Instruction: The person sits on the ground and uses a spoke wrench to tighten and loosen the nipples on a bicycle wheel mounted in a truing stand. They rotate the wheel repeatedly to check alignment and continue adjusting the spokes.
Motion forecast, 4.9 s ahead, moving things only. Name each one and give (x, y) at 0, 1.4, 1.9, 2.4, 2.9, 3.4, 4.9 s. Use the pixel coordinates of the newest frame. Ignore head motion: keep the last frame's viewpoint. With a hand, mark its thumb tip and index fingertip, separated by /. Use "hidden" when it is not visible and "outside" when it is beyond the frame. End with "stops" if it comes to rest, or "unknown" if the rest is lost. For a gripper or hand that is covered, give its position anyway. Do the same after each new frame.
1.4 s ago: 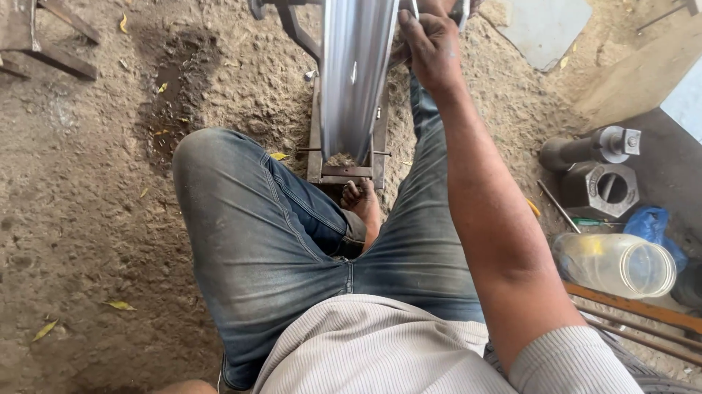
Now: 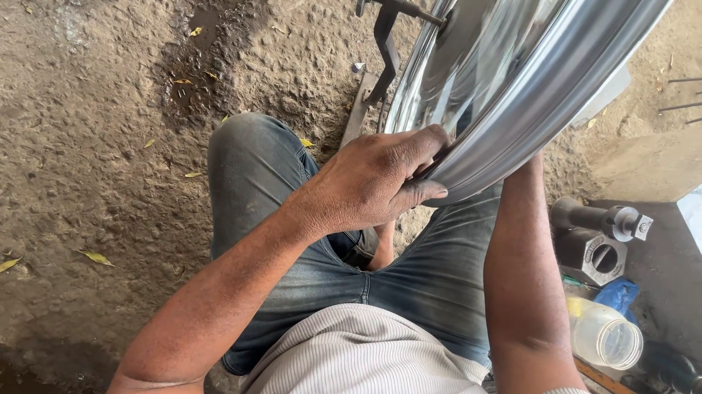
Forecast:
silver spoked wheel: (526, 77) (520, 79) (502, 93) (501, 101) (502, 106) (500, 107) (444, 45)
small metal spoke wrench: hidden hidden hidden (438, 219) (438, 218) (439, 220) (489, 86)
left hand: (443, 197)/(441, 149) (422, 191)/(421, 162) (345, 145)/(343, 143) (340, 156)/(336, 151) (344, 163)/(338, 155) (348, 175)/(360, 154) (417, 51)/(420, 27)
right hand: (515, 107)/(502, 91) (517, 96)/(504, 84) (525, 132)/(508, 141) (410, 217)/(424, 200) (405, 215)/(425, 196) (406, 212)/(421, 197) (489, 80)/(493, 68)

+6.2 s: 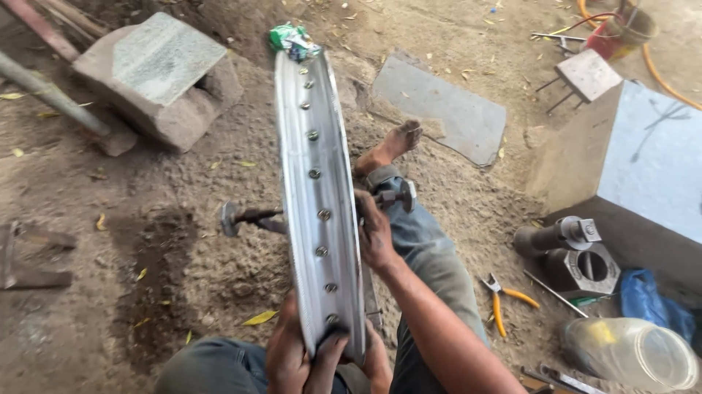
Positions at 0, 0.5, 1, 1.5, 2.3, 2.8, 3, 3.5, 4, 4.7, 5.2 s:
silver spoked wheel: (318, 197) (302, 198) (344, 201) (363, 166) (349, 215) (340, 224) (341, 223) (354, 210) (324, 239) (328, 240) (326, 248)
left hand: (340, 331)/(320, 289) (326, 289)/(313, 253) (334, 86)/(325, 105) (287, 297)/(293, 279) (293, 306)/(302, 300) (348, 326)/(325, 286) (347, 325)/(328, 288) (339, 329)/(331, 316) (324, 317)/(309, 286) (330, 328)/(317, 301) (321, 295)/(313, 278)
right hand: (348, 216)/(346, 195) (346, 202)/(344, 194) unknown

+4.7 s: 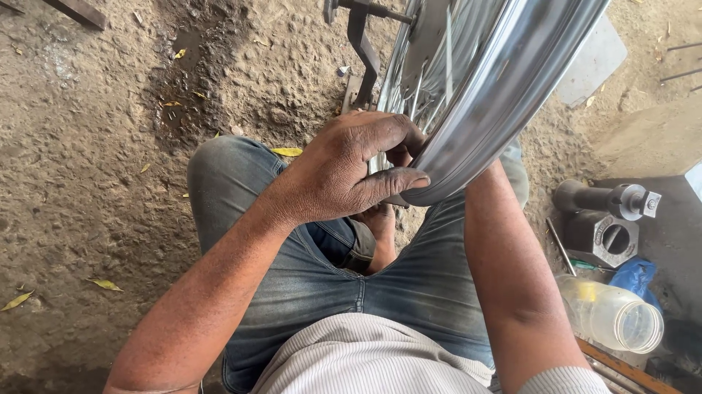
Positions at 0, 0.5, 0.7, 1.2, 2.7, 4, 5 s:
silver spoked wheel: (483, 82) (484, 87) (483, 90) (473, 90) (397, 64) (504, 62) (497, 69)
small metal spoke wrench: hidden hidden hidden hidden (429, 163) (536, 150) (536, 111)
left hand: (427, 188)/(420, 154) (448, 143)/(434, 124) (446, 147)/(433, 132) (418, 178)/(398, 170) (383, 193)/(374, 187) (474, 147)/(465, 152) (471, 135)/(462, 123)

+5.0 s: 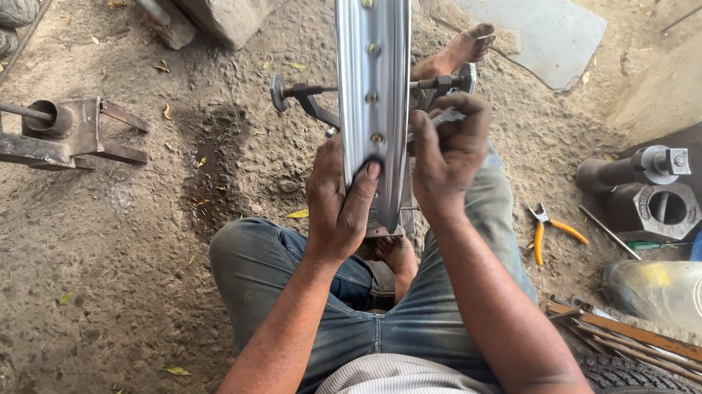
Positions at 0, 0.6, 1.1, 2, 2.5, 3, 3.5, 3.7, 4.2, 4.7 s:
silver spoked wheel: (374, 109) (369, 79) (368, 78) (370, 72) (368, 80) (374, 75) (377, 82) (375, 79) (371, 80) (376, 74)
small metal spoke wrench: (437, 121) (437, 147) (431, 149) (410, 130) (410, 170) (430, 114) (424, 162) (405, 174) (423, 168) hidden
left hand: (373, 164)/(372, 155) (372, 164)/(367, 145) (371, 169)/(382, 164) (372, 166)/(387, 163) (368, 145)/(376, 147) (374, 176)/(377, 167) (378, 177)/(379, 170) (374, 180)/(378, 172) (373, 178)/(370, 183) (372, 188)/(364, 195)
right hand: (417, 111)/(444, 101) (427, 142)/(451, 136) (408, 141)/(431, 132) (421, 100)/(413, 128) (428, 168)/(417, 182) (462, 126)/(453, 118) (418, 158)/(408, 155) (399, 171)/(391, 168) (416, 160)/(408, 159) (430, 126)/(386, 134)

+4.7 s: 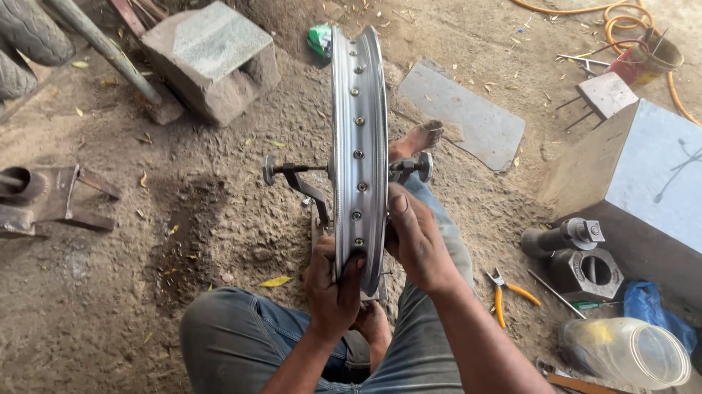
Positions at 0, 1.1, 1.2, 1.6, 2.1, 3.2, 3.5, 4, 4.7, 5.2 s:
silver spoked wheel: (360, 162) (361, 164) (361, 163) (354, 162) (345, 176) (349, 170) (349, 172) (351, 174) (355, 168) (358, 170)
small metal spoke wrench: hidden hidden hidden (392, 217) (402, 220) (378, 255) hidden hidden hidden hidden
left hand: (358, 253)/(350, 259) (365, 255)/(363, 260) (364, 255)/(364, 258) (359, 257)/(355, 252) (348, 247)/(351, 243) (350, 246)/(356, 247) (352, 244)/(358, 248) (354, 242)/(361, 249) (352, 238)/(356, 242) (355, 244)/(356, 250)
right hand: (404, 201)/(368, 207) (389, 248)/(379, 255) (392, 248)/(381, 255) (386, 216)/(379, 216) (400, 221)/(401, 216) (369, 258)/(386, 260) (366, 247)/(361, 238) (358, 256)/(353, 271) (367, 244)/(373, 246) (360, 256)/(357, 263)

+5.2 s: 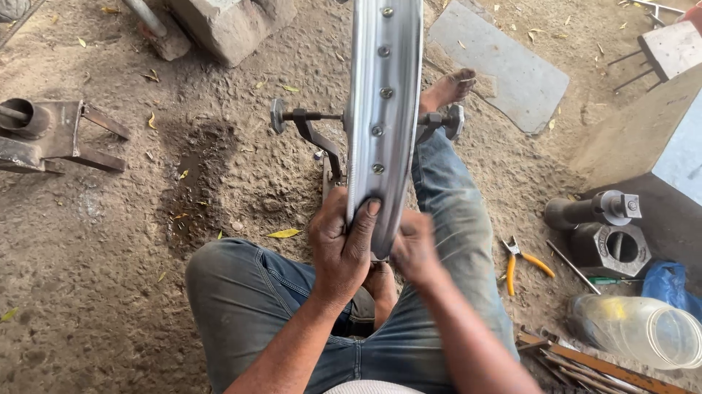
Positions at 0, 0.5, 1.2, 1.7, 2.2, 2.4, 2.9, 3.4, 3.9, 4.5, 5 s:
silver spoked wheel: (385, 118) (391, 123) (406, 133) (404, 157) (397, 158) (397, 157) (400, 158) (382, 166) (346, 159) (343, 164) (340, 167)
small metal spoke wrench: hidden (459, 110) hidden hidden hidden hidden hidden (497, 141) (391, 223) stops
left hand: (375, 205)/(375, 212) (395, 121)/(392, 65) (318, 242)/(342, 218) (322, 223)/(335, 198) (384, 240)/(365, 212) (383, 240)/(364, 211) (381, 244)/(366, 215) (362, 251)/(351, 235) (337, 255)/(334, 250) (345, 260)/(338, 253) (345, 260)/(335, 241)
right hand: (378, 216)/(374, 223) (451, 127)/(465, 132) (457, 99)/(455, 101) (476, 82)/(468, 102) (467, 86)/(460, 104) (468, 85)/(461, 106) (475, 87)/(461, 108) (470, 146)/(462, 146) (396, 230)/(402, 227) (388, 231)/(398, 230) (389, 234)/(397, 230)

